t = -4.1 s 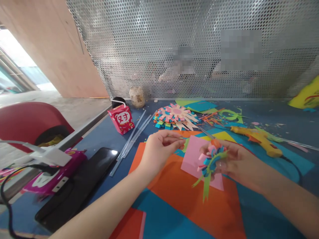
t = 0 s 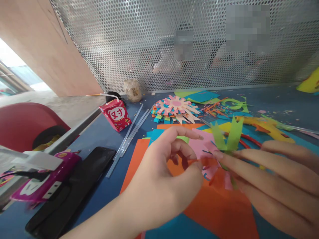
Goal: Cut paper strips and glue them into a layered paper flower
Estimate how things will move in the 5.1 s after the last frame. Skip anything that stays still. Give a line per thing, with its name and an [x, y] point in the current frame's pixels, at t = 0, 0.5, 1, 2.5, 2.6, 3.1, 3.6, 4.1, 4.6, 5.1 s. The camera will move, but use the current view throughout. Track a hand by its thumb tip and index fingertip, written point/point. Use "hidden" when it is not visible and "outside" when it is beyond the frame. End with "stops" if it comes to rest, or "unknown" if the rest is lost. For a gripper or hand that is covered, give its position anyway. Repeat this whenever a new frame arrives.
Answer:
layered paper flower with blue center and green leaves: [221, 158] [213, 157] [212, 157] [216, 158] [216, 159] [216, 165] [214, 166] [215, 165] [216, 162] [214, 160]
left hand: [202, 164]/[205, 141] [204, 159]/[199, 139] [202, 162]/[202, 142] [196, 139]/[188, 123] [197, 138]/[188, 123] [196, 140]/[188, 127] [196, 139]/[189, 128] [198, 141]/[193, 127] [191, 130]/[187, 124] [206, 163]/[200, 143]

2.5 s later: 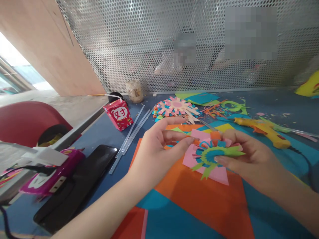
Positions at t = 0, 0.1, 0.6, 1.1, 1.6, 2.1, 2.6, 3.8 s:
layered paper flower with blue center and green leaves: [213, 155] [213, 156] [213, 162] [212, 162] [212, 162] [213, 159] [212, 158] [208, 158]
left hand: [195, 137]/[188, 123] [196, 137]/[188, 123] [195, 138]/[188, 126] [195, 138]/[189, 127] [196, 139]/[192, 127] [190, 129]/[187, 123] [203, 159]/[199, 142] [207, 164]/[203, 147]
right hand: [213, 158]/[229, 153] [212, 158]/[226, 153] [210, 164]/[219, 155] [211, 167]/[222, 158] [211, 162]/[220, 151] [213, 164]/[224, 155] [232, 169]/[226, 180] [228, 176]/[220, 183]

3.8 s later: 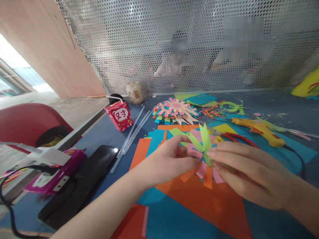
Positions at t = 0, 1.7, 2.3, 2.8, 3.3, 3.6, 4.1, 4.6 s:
layered paper flower with blue center and green leaves: [205, 156] [180, 132] [179, 134] stops
yellow hot glue gun: hidden [257, 123] [224, 120] [223, 122] [222, 124] [224, 124] [223, 128] [222, 126]
left hand: [204, 161]/[200, 146] [173, 128]/[169, 124] [173, 129]/[167, 124] stops
right hand: [224, 172]/[216, 180] [248, 118]/[261, 127] [222, 134]/[233, 120] [222, 135]/[230, 125] [226, 134]/[228, 128] [227, 135]/[230, 130] [227, 138]/[230, 132] [226, 137]/[228, 129]

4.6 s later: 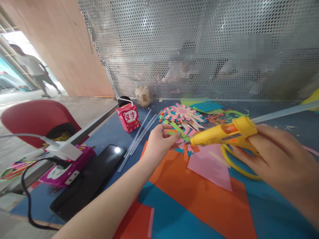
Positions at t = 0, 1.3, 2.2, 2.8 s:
layered paper flower with blue center and green leaves: [185, 139] [189, 139] [197, 147] [211, 142]
yellow hot glue gun: [230, 133] hidden hidden [280, 143]
left hand: [181, 133]/[174, 129] [183, 134]/[176, 130] [191, 139]/[180, 131] [187, 131]/[183, 130]

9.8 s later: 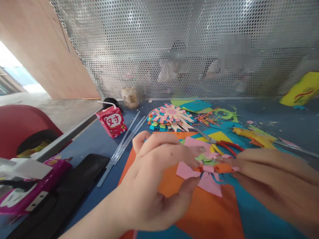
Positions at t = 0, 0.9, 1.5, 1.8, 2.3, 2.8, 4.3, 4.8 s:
layered paper flower with blue center and green leaves: [210, 166] [197, 167] [197, 170] [197, 170] [196, 171] [204, 153] [206, 162] [203, 144]
left hand: [185, 174]/[205, 156] [189, 153]/[179, 129] [185, 147]/[181, 129] [187, 152]/[183, 130] [188, 155]/[181, 130] [176, 135]/[173, 130] [187, 158]/[185, 144] [185, 148]/[181, 138]
right hand: [235, 173]/[223, 173] [210, 162]/[213, 168] [211, 164]/[214, 171] [212, 165]/[214, 171] [211, 166]/[214, 173] [231, 166]/[215, 162] [248, 208]/[213, 188] [227, 152]/[222, 156]

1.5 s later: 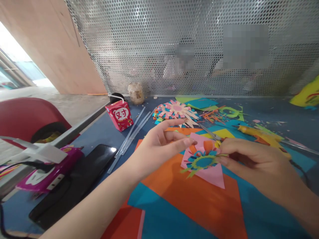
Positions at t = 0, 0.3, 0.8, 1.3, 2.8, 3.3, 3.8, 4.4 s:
layered paper flower with blue center and green leaves: [202, 160] [202, 160] [202, 161] [209, 145] [211, 154] [209, 137] [210, 141] hidden
left hand: [193, 138]/[188, 122] [194, 143]/[189, 123] [195, 145]/[188, 124] [184, 127]/[180, 123] [193, 149]/[191, 137] [192, 140]/[187, 132] [164, 148]/[169, 145] [179, 132]/[183, 147]
right hand: [217, 156]/[218, 162] [217, 156]/[219, 162] [216, 157]/[219, 164] [236, 158]/[220, 153] [251, 194]/[217, 177] [232, 145]/[227, 149] [222, 137]/[222, 143] unknown

